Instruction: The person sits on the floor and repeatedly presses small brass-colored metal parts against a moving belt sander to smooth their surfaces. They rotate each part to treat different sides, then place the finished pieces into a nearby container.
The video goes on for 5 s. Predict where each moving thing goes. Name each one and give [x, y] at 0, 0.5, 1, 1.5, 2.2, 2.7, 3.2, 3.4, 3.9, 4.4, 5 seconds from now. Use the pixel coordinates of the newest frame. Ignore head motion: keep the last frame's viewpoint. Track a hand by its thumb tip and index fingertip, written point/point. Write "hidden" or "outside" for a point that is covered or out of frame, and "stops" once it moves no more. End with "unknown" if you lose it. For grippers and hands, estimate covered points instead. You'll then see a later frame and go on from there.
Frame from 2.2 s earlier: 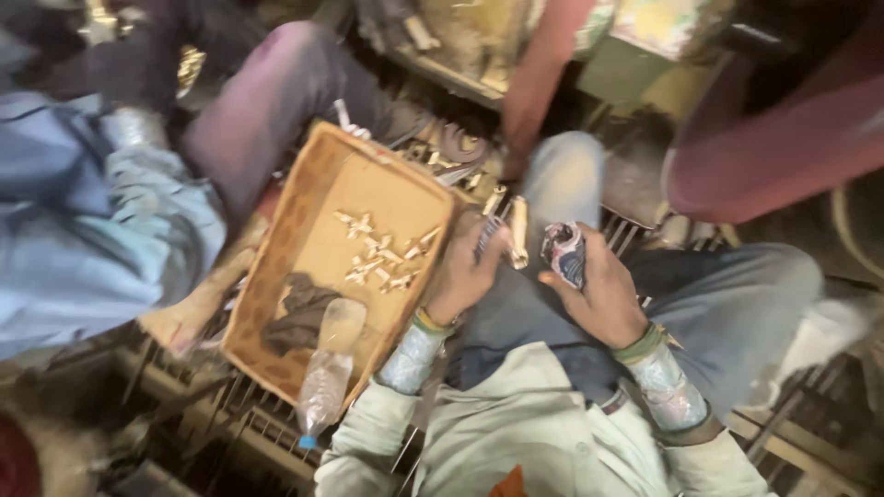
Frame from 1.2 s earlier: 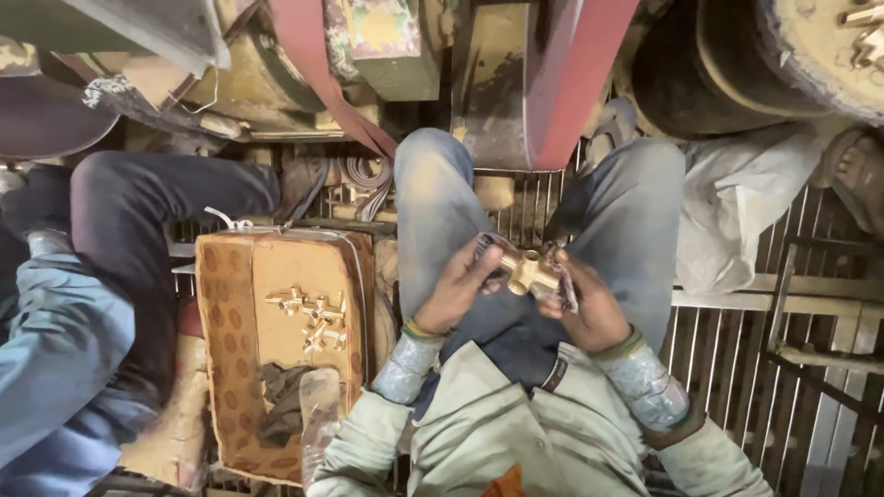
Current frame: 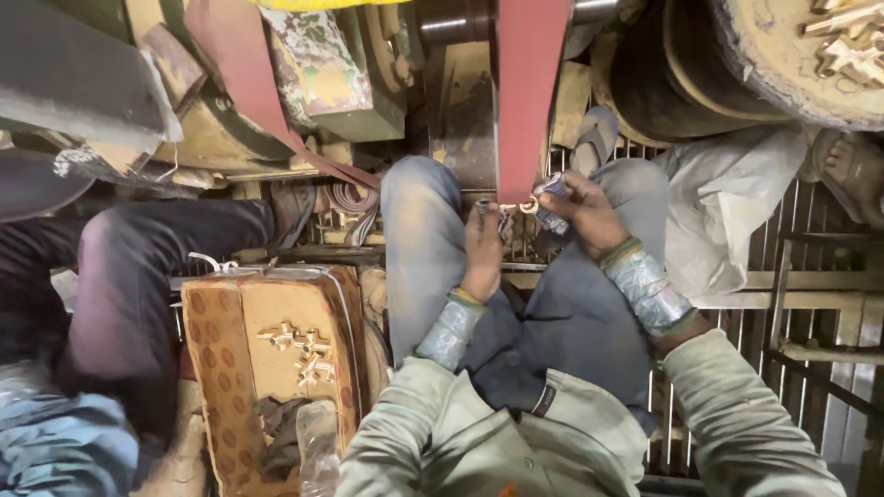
brass cross-shaped tap fitting: [528, 206] [518, 219] [499, 235] [499, 215] [497, 254] [508, 306] [506, 281] [525, 266] [526, 206] [517, 225] [493, 232]
rolled patterned cloth grip pad: [490, 215] [507, 225] [462, 232] [463, 213] [469, 268] [481, 290] [472, 271] [499, 264] [496, 216] [481, 223] [461, 233]
rolled blue-gray cloth grip pad: [554, 202] [550, 213] [529, 253] [519, 238] [524, 275] [535, 305] [553, 285] [555, 269] [555, 195] [539, 213] [527, 242]
left hand: [492, 204]/[501, 211] [502, 199]/[514, 200] [465, 225]/[476, 221] [473, 209]/[477, 205] [487, 271]/[476, 262] [490, 299]/[493, 274] [493, 273]/[495, 262] [506, 273]/[511, 253] [507, 216]/[512, 204] [504, 214]/[511, 203] [473, 235]/[482, 219]
right hand: [542, 203]/[540, 194] [532, 212]/[553, 208] [517, 257]/[525, 239] [525, 225]/[518, 216] [535, 270]/[513, 260] [528, 329]/[523, 291] [549, 298]/[545, 274] [549, 277]/[541, 272] [543, 202]/[538, 194] [526, 218]/[545, 195] [526, 249]/[522, 235]

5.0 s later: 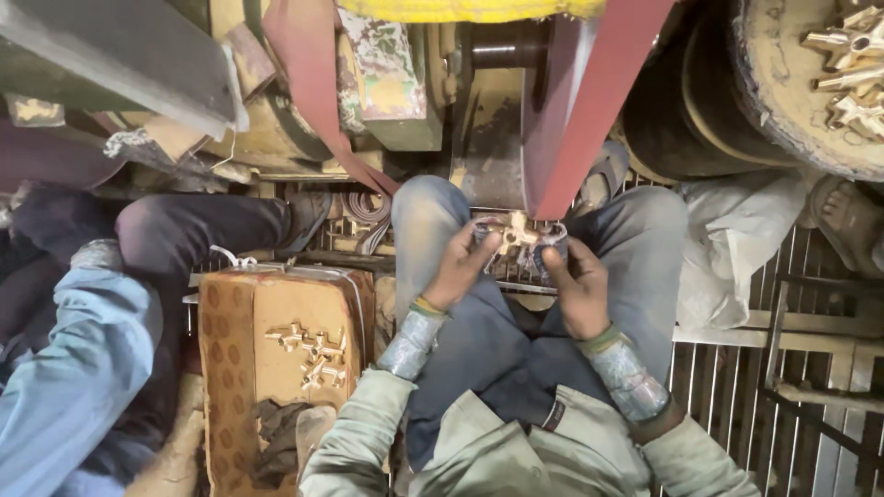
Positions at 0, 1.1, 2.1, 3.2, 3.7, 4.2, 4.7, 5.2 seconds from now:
brass cross-shaped tap fitting: [517, 235] [517, 251] [532, 262] [551, 229] [543, 284] [537, 266] [540, 229] [539, 232]
rolled patterned cloth grip pad: [485, 233] [485, 247] [503, 260] [518, 234] [506, 288] [502, 261] [512, 226] [502, 227]
rolled blue-gray cloth grip pad: [550, 246] [558, 261] [561, 267] [578, 232] [577, 285] [574, 270] [584, 225] [562, 239]
left hand: [498, 236]/[506, 221] [499, 258]/[504, 234] [515, 262]/[513, 249] [529, 236]/[536, 233] [521, 299]/[523, 265] [515, 264]/[520, 257] [517, 227]/[530, 222] [535, 223]/[550, 218]
right hand: [549, 253]/[544, 239] [551, 271]/[553, 249] [550, 277]/[555, 251] [575, 222]/[569, 227] [558, 304]/[564, 271] [566, 281]/[565, 261] [573, 227]/[573, 225] [552, 241]/[570, 230]

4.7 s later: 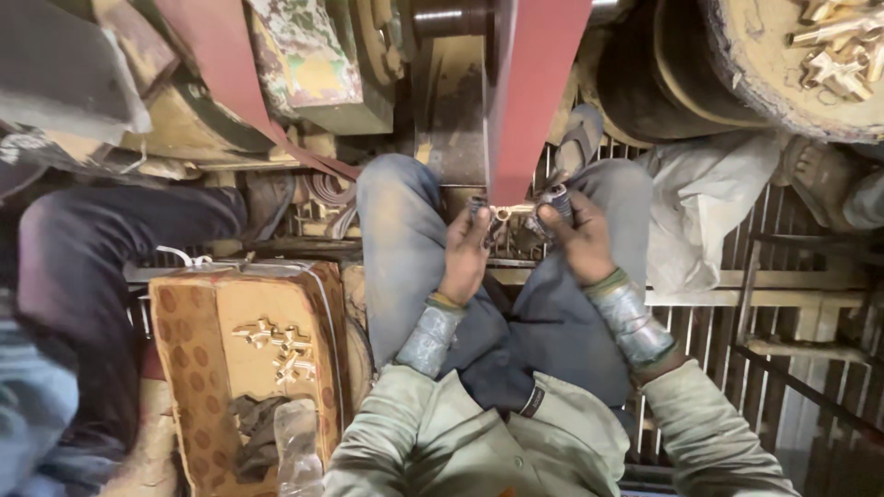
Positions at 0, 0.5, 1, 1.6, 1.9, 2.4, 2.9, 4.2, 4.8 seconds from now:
brass cross-shaped tap fitting: [507, 213] [507, 216] [490, 223] [493, 226] [483, 239] [480, 327] [497, 276] [504, 220] [485, 240]
rolled patterned cloth grip pad: [478, 211] [466, 214] [454, 216] [470, 221] [460, 257] [440, 297] [454, 259] hidden [442, 236]
rolled blue-gray cloth grip pad: [552, 207] [527, 226] [529, 238] [504, 235] [513, 250] [522, 317] [525, 281] [533, 217] [515, 252]
left hand: [483, 213]/[496, 206] [505, 205]/[519, 199] [458, 220]/[475, 210] [482, 217]/[466, 210] [478, 260]/[462, 249] [444, 305]/[455, 294] [466, 266]/[471, 253] [493, 198]/[506, 193] [445, 229]/[458, 231]
right hand: [541, 210]/[542, 206] [518, 229]/[535, 216] [518, 240]/[519, 229] [510, 217]/[498, 208] [523, 242]/[499, 240] [510, 340]/[510, 315] [516, 294]/[514, 265] [520, 222]/[531, 203] [509, 260]/[509, 239]

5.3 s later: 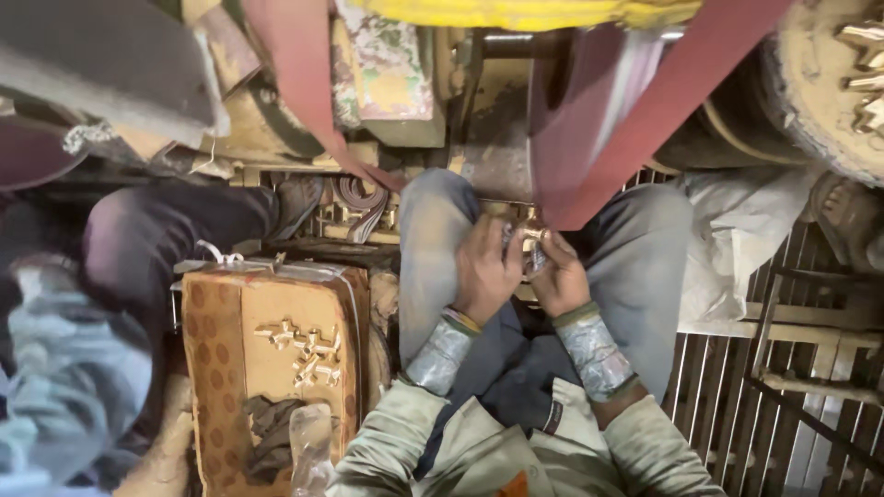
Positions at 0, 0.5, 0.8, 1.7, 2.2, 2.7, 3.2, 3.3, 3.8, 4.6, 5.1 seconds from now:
brass cross-shaped tap fitting: [529, 237] [524, 274] [525, 252] [520, 270] [532, 281] [523, 263] [525, 225] [524, 225] [515, 217] [520, 289] [522, 237]
rolled patterned cloth grip pad: [506, 235] [477, 289] [483, 255] [475, 264] [492, 280] [488, 261] [489, 218] [493, 219] [483, 210] [486, 273] [488, 228]
rolled blue-gray cloth grip pad: [539, 253] [555, 273] [555, 255] [550, 275] [567, 287] [562, 274] [552, 242] [547, 244] [542, 237] [556, 311] [551, 252]
left hand: [526, 244]/[516, 229] [498, 291]/[492, 268] [496, 255]/[498, 240] [488, 272]/[494, 258] [505, 273]/[509, 275] [495, 257]/[504, 258] [504, 213]/[503, 217] [506, 214]/[501, 217] [495, 206]/[499, 215] [491, 269]/[505, 263] [501, 225]/[508, 220]
right hand: [548, 237]/[534, 226] [544, 289]/[542, 261] [547, 266]/[545, 246] [538, 285]/[540, 258] [554, 298]/[566, 268] [550, 285]/[558, 264] [550, 239]/[544, 227] [547, 236]/[541, 224] [538, 232]/[539, 222] [538, 317]/[557, 296] [545, 254]/[543, 245]

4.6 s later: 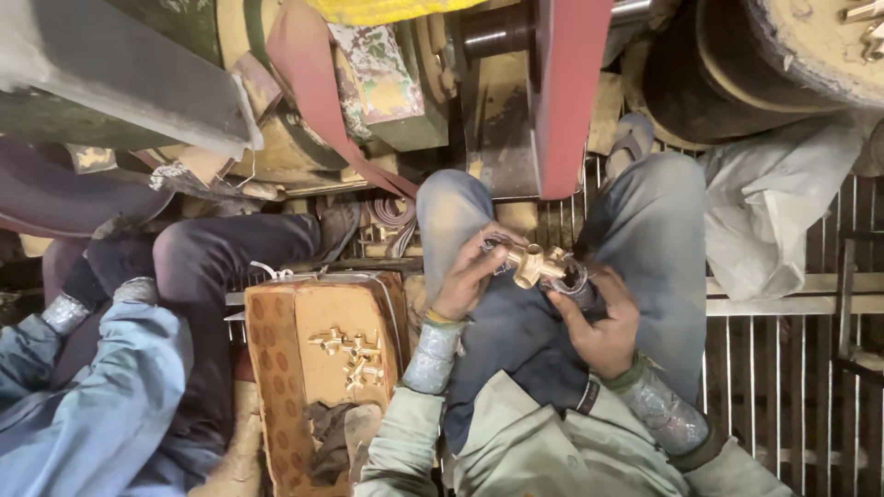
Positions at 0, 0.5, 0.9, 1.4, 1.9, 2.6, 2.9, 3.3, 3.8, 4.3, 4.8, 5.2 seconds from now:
brass cross-shaped tap fitting: [533, 265] [539, 219] [541, 208] [534, 237] [536, 221] [523, 220] [515, 279] [516, 321] [575, 268] [571, 207] [575, 207] [568, 224]
rolled patterned cloth grip pad: [499, 253] [504, 213] [511, 204] [499, 232] [500, 215] [491, 218] [476, 265] [491, 290] [539, 270] [542, 216] [542, 214] [534, 233]
rolled blue-gray cloth grip pad: [570, 283] [570, 231] [570, 224] [569, 252] [570, 236] [568, 237] [558, 299] [552, 331] [594, 277] [601, 207] [599, 217] [603, 231]
left hand: [502, 248]/[518, 242] [514, 208]/[524, 204] [522, 200]/[523, 200] [509, 233]/[517, 218] [508, 210]/[516, 207] [499, 210]/[505, 212] [486, 264]/[498, 260] [499, 293]/[515, 292] [545, 282]/[554, 264] [558, 218]/[559, 205] [557, 214]/[555, 201] [548, 238]/[542, 222]
right hand: [553, 291]/[570, 269] [564, 233]/[562, 225] [566, 217]/[561, 202] [563, 256]/[565, 236] [559, 238]/[564, 231] [551, 245]/[562, 231] [543, 315]/[554, 283] [566, 324]/[537, 324] [584, 294]/[579, 271] [591, 223]/[589, 196] [600, 195]/[590, 209] [599, 211]/[592, 230]

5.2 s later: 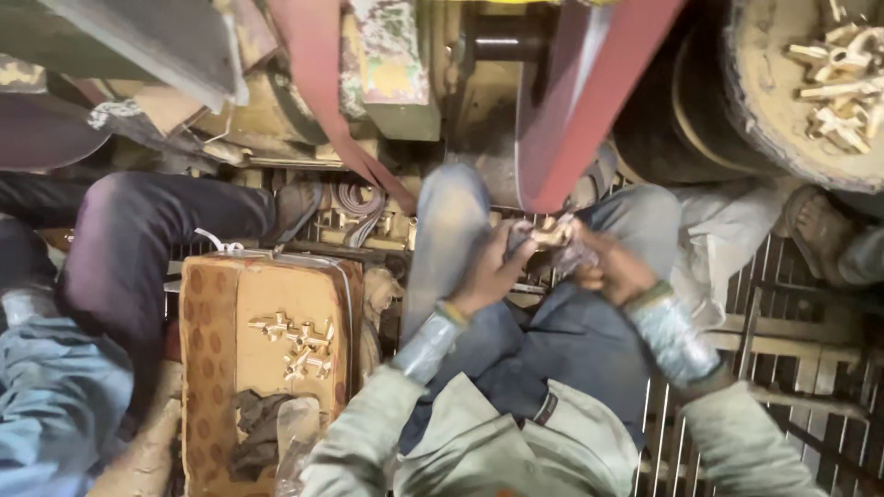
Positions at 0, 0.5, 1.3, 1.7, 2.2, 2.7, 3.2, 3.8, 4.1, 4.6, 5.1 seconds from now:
brass cross-shaped tap fitting: [550, 235] [570, 244] [552, 234] [532, 302] [516, 265] [530, 217] [526, 265] [554, 245] [549, 217] [557, 226] [557, 248]
rolled patterned cloth grip pad: [518, 237] [532, 248] [514, 231] [497, 300] [476, 256] [495, 207] [508, 282] [520, 245] [517, 224] [523, 220] [522, 247]
rolled blue-gray cloth grip pad: [579, 247] [598, 256] [581, 242] [563, 301] [552, 277] [553, 235] [533, 289] [582, 252] [573, 218] [583, 227] [585, 255]
left hand: [532, 244]/[527, 229] [548, 258]/[549, 231] [525, 236]/[525, 224] [491, 281]/[517, 289] [485, 259]/[491, 257] [506, 209]/[508, 209] [511, 287]/[509, 264] [535, 256]/[537, 233] [532, 226]/[531, 211] [538, 222]/[537, 216] [535, 253]/[535, 239]
right hand: [578, 228]/[568, 245] [596, 264]/[599, 234] [574, 232]/[565, 229] [551, 311]/[553, 275] [544, 290]/[553, 259] [552, 230]/[546, 226] [550, 287]/[532, 279] [582, 257]/[574, 227] [572, 222]/[564, 198] [577, 216]/[564, 209] [578, 264]/[582, 232]

